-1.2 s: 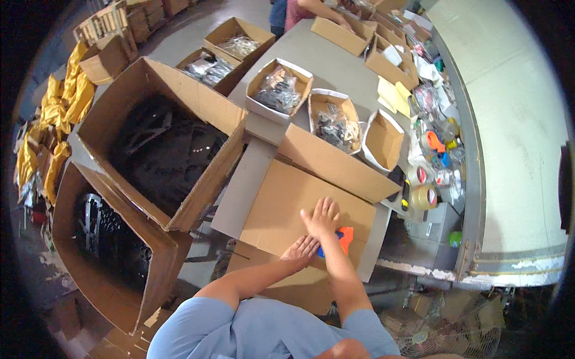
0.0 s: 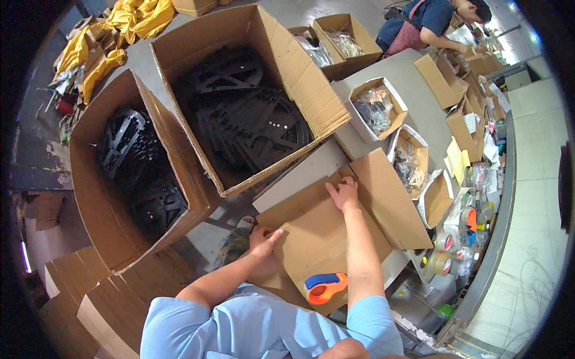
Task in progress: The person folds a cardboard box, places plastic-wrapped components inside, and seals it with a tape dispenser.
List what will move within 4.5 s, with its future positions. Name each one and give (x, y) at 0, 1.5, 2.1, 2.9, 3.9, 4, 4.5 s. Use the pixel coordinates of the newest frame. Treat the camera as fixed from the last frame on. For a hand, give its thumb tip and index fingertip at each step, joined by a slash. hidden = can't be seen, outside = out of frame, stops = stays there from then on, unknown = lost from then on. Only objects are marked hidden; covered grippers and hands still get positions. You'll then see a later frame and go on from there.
flat brown cardboard box: (316, 244) (325, 252) (325, 252) (303, 253) (293, 248) (286, 245) (272, 234)
blue and orange tape dispenser: (325, 287) (332, 252) (327, 239) (364, 296) (364, 296) (364, 296) (346, 292)
left hand: (280, 234)/(267, 227) (304, 201)/(305, 203) (309, 208)/(304, 207) (312, 252)/(306, 243) (350, 253)/(350, 247) (344, 263)/(346, 258) (322, 269)/(321, 267)
right hand: (327, 187)/(336, 190) (331, 264)/(337, 243) (329, 256)/(330, 234) (328, 310)/(339, 314) (321, 293)/(321, 298) (316, 293)/(315, 296) (330, 288)/(330, 284)

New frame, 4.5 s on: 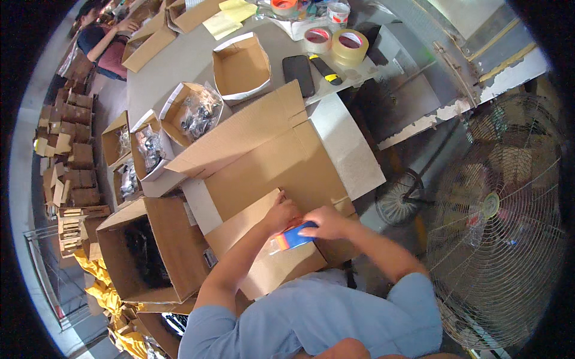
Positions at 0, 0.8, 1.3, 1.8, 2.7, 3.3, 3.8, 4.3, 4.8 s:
flat brown cardboard box: (265, 245) (263, 241) (269, 234) (225, 312) (259, 355) (271, 350) (271, 350) (271, 350) hidden
blue and orange tape dispenser: (296, 234) (322, 202) (356, 163) stops
black cut-out metal plate: hidden hidden hidden hidden hidden (231, 307) (231, 307) (240, 297) (179, 343)
left hand: (298, 220)/(297, 219) (312, 238)/(306, 229) (231, 259)/(229, 259) outside/(194, 351) outside outside (227, 319)/(223, 317) (238, 307)/(231, 304) (186, 356)/(176, 349)
right hand: (302, 236)/(306, 226) (323, 198)/(335, 194) (302, 214)/(304, 202) (259, 270)/(254, 266) outside/(238, 352) outside (238, 261)/(234, 250) (287, 257)/(286, 249) (284, 248)/(284, 238)

